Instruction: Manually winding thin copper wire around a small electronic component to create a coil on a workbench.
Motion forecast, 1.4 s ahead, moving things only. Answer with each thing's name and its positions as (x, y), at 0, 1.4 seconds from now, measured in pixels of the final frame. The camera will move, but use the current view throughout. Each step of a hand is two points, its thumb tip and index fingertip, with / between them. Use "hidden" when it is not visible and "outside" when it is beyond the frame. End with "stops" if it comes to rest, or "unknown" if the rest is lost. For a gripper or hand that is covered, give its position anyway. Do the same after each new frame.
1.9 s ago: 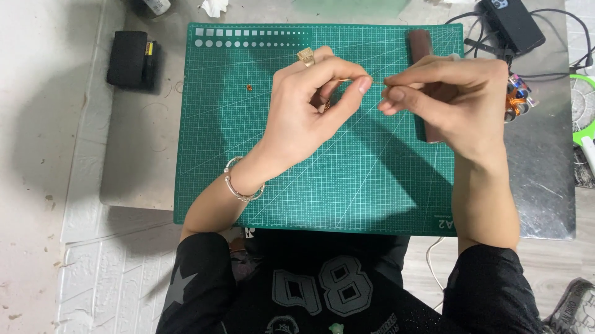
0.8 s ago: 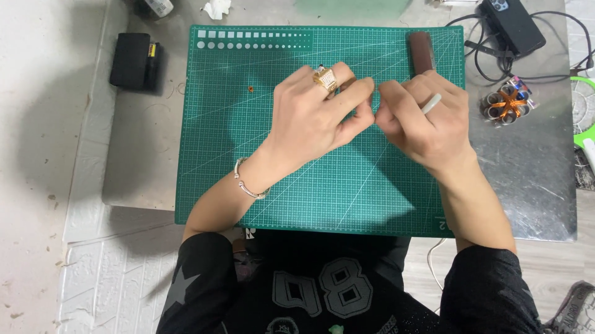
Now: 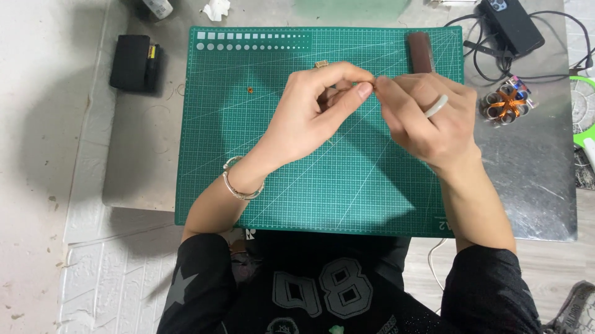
thin copper wire: (375, 83) (383, 98)
left hand: (369, 88)/(376, 93) (374, 99)/(377, 95)
right hand: (385, 87)/(383, 83) (389, 97)/(388, 95)

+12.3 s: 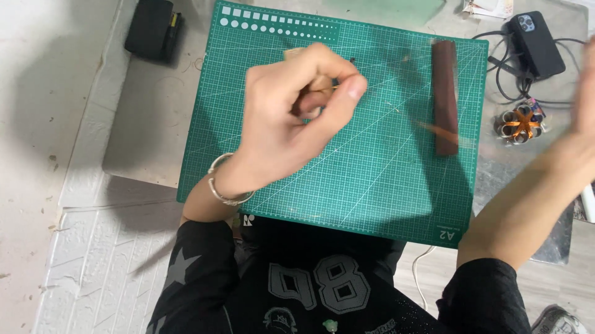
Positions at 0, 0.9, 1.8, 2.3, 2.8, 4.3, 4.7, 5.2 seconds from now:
thin copper wire: (423, 125) (422, 134) (427, 159) (424, 168) (419, 159) (433, 141) (438, 154) (428, 149)
left hand: (359, 82)/(350, 97) (414, 133)/(417, 131) (416, 154)/(423, 150) (419, 165)/(425, 159) (416, 164)/(421, 152) (426, 145)/(420, 134) (431, 160)/(429, 146) (424, 149)/(421, 141)
right hand: (581, 37)/(573, 38) (507, 130)/(496, 145) (485, 189)/(468, 187) (490, 186)/(470, 187) (481, 172)/(460, 173) (456, 129)/(436, 127) (479, 137)/(455, 130) (473, 133)/(452, 130)

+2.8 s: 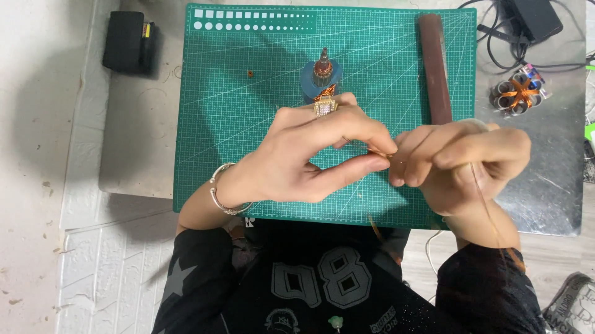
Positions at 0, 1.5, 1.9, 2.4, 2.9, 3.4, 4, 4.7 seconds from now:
thin copper wire: (389, 156) (404, 134) (411, 147) (400, 143) (413, 147) (412, 153) (414, 151) (415, 164)
left hand: (384, 162)/(387, 150) (397, 140)/(389, 129) (404, 154)/(401, 139) (395, 144)/(392, 135) (404, 149)/(411, 136) (404, 153)/(416, 142) (401, 149)/(408, 136) (406, 155)/(407, 162)
right hand: (455, 163)/(434, 166) (425, 120)/(406, 119) (449, 127)/(428, 119) (443, 122)/(424, 120) (461, 121)/(435, 133) (466, 139)/(447, 141) (459, 130)/(438, 132) (463, 130)/(438, 131)

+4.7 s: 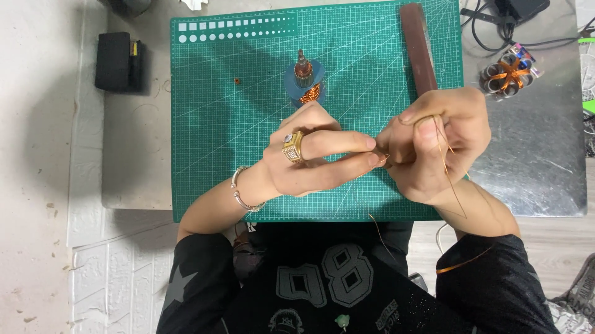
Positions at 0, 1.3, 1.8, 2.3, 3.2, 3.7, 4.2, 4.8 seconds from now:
thin copper wire: (385, 156) (395, 7) (392, 32) (395, 44) (406, 74) (402, 75) (320, 137) (330, 113)
left hand: (377, 148)/(377, 155) (197, 1)/(201, 9) (203, 41)/(202, 49) (231, 64)/(230, 66) (272, 81)/(270, 88) (275, 81)/(275, 89) (317, 134)/(311, 144) (312, 116)/(308, 113)

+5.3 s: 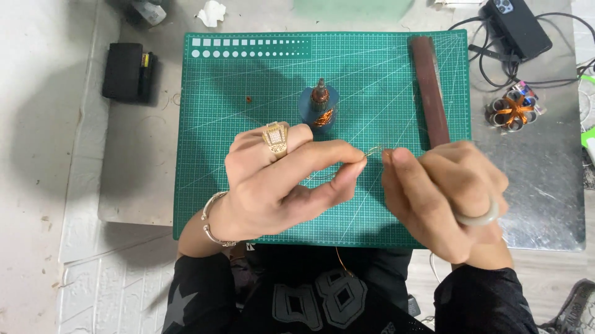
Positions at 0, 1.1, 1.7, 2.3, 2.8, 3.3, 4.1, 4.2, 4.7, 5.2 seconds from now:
thin copper wire: (374, 150) (373, 155) (381, 145) (379, 162) (379, 165) (380, 155) (375, 152) (376, 154) (377, 166) (390, 153)
left hand: (360, 157)/(356, 152) (355, 154)/(354, 156) (364, 144)/(370, 135) (351, 154)/(356, 158) (370, 159)/(361, 163) (351, 148)/(366, 151) (368, 163)/(370, 158) (368, 164)/(371, 158) (375, 168)/(372, 170) (381, 146)/(381, 144)
right hand: (392, 148)/(398, 152) (397, 148)/(401, 140) (390, 145)/(398, 144) (397, 153)/(392, 151) (401, 160)/(378, 154) (383, 168)/(389, 147) (375, 151)/(375, 150) (373, 157)/(376, 151) (377, 161)/(386, 163) (405, 151)/(391, 152)

